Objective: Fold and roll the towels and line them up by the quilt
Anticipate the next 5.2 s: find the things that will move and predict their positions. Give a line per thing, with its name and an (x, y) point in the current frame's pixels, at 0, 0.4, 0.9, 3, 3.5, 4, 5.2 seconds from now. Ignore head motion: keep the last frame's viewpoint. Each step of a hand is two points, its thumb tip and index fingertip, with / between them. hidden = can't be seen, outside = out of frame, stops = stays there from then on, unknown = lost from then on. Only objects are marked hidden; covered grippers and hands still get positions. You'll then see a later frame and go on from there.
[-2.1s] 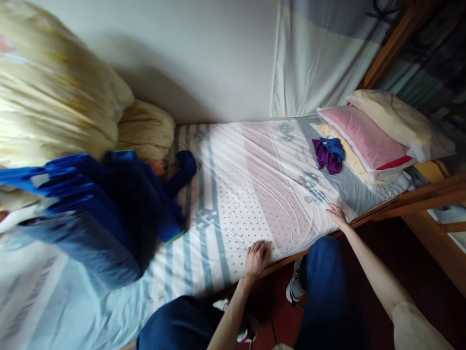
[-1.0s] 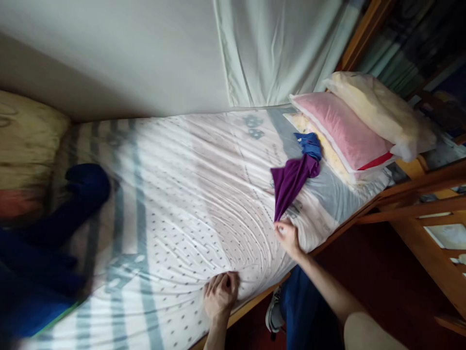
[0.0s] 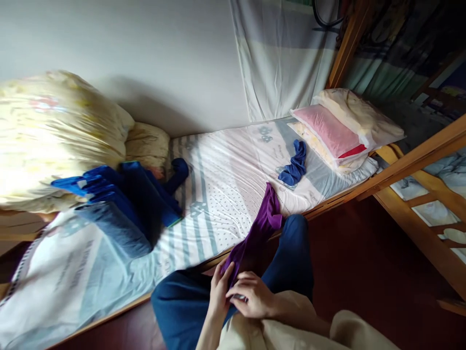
purple towel: (256, 233) (255, 250) (231, 296) (205, 266) (198, 266) (212, 261) (228, 232)
left hand: (234, 262)/(236, 256) (240, 285)/(241, 278) unknown
right hand: (231, 299)/(223, 300) (265, 258)/(255, 244) (250, 259)/(240, 260) (295, 196)/(288, 193) (317, 206)/(309, 207) (331, 195)/(321, 196) (322, 172)/(327, 175)

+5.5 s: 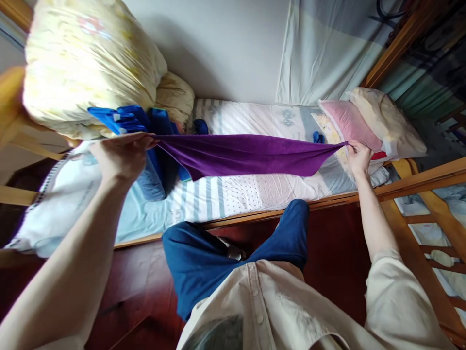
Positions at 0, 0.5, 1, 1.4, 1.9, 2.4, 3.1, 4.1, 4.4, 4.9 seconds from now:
purple towel: (244, 156) (250, 174) (253, 183) (247, 184) (247, 184) (246, 183) stops
left hand: (157, 132)/(148, 136) (187, 194)/(193, 194) (213, 206)/(214, 210) (250, 194)/(249, 198) stops
right hand: (347, 145)/(344, 142) (319, 184)/(315, 183) (314, 200)/(309, 200) (306, 184)/(301, 183) (309, 151)/(309, 148) (298, 157)/(297, 157) (280, 169)/(280, 162) (298, 159)/(297, 158) (297, 156)/(297, 156) (293, 164)/(295, 159)

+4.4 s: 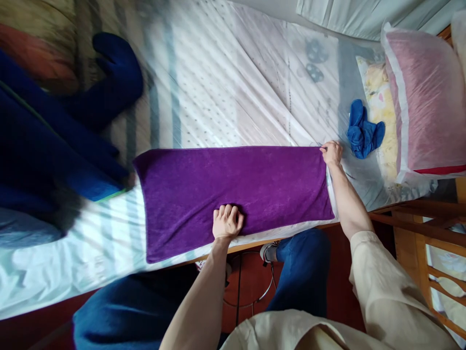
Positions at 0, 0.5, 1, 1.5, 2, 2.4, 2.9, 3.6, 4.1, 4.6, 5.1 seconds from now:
left hand: (239, 212)/(238, 216) (239, 212)/(237, 217) (239, 212)/(237, 216) (238, 213)/(237, 216) (239, 213)/(236, 216) (239, 213)/(236, 216) (239, 213)/(236, 217) (239, 212)/(238, 215) (240, 211)/(239, 214) (241, 212)/(241, 209) (196, 215)/(186, 197)
right hand: (321, 147)/(320, 147) (312, 161)/(316, 151) (315, 192)/(314, 180) (328, 207)/(330, 208) (331, 207)/(331, 212) (334, 216)/(335, 223) (305, 190)/(307, 176) (283, 171)/(293, 158) (253, 207)/(260, 193) stops

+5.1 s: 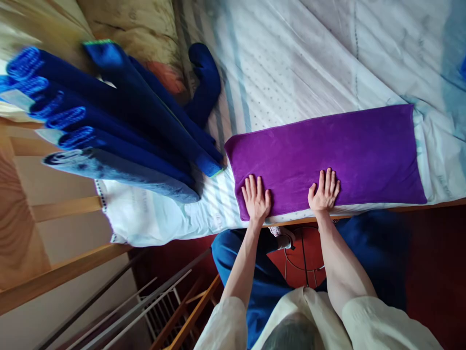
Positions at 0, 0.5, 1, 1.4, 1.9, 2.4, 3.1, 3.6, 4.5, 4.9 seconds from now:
purple towel: (324, 159) (324, 159) (331, 157) (310, 166) (310, 166) (310, 166) (310, 166) (310, 166) (310, 166) (315, 168)
left hand: (268, 188)/(259, 174) (238, 152)/(230, 144) (222, 125)/(220, 123) (269, 158)/(266, 146) (266, 172)/(260, 158) (273, 199)/(265, 183) (261, 205)/(244, 199) (301, 216)/(308, 202) (313, 134)/(317, 122) (315, 126)/(313, 116)
right hand: (314, 185)/(320, 170) (314, 185)/(320, 170) (313, 185)/(319, 171) (313, 185)/(319, 171) (312, 184)/(318, 171) (312, 184)/(318, 169) (385, 196)/(399, 193) (324, 207)/(320, 203) stops

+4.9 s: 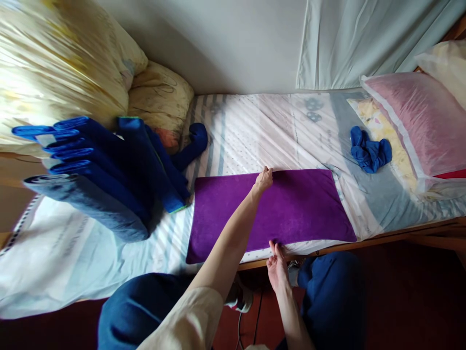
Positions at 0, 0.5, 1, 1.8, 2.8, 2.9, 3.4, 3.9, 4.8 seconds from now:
purple towel: (271, 209) (270, 210) (270, 210) (299, 243) (239, 314) (241, 286) (236, 172) (258, 207) (257, 212)
left hand: (272, 177)/(271, 171) (269, 168)/(269, 166) (264, 162)/(266, 160) (198, 157)/(198, 145) (65, 276)/(73, 234) (103, 244)/(108, 213) (135, 178)/(133, 150) (225, 242)/(221, 233) (220, 223)/(218, 224)
right hand: (275, 244)/(272, 244) (276, 248)/(274, 247) (275, 254)/(274, 254) (435, 282)/(419, 253) (415, 276)/(403, 234) (381, 239)/(381, 215) (322, 166)/(330, 159) (296, 235)/(299, 229) (297, 223)/(302, 217)

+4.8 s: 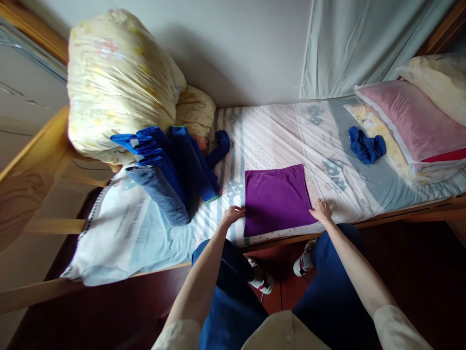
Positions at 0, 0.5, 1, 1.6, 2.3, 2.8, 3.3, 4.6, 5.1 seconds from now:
left hand: (245, 210)/(243, 212) (247, 180)/(246, 177) (250, 178)/(249, 173) (265, 187)/(260, 177) (259, 184)/(253, 174) (256, 180)/(249, 172) (249, 217)/(244, 208) unknown
right hand: (309, 208)/(313, 203) (296, 203)/(299, 193) (296, 204)/(300, 194) (296, 201)/(300, 192) (285, 177)/(288, 168) (294, 177)/(298, 169) (301, 206)/(304, 196) (310, 214)/(313, 220) (314, 220)/(312, 220)

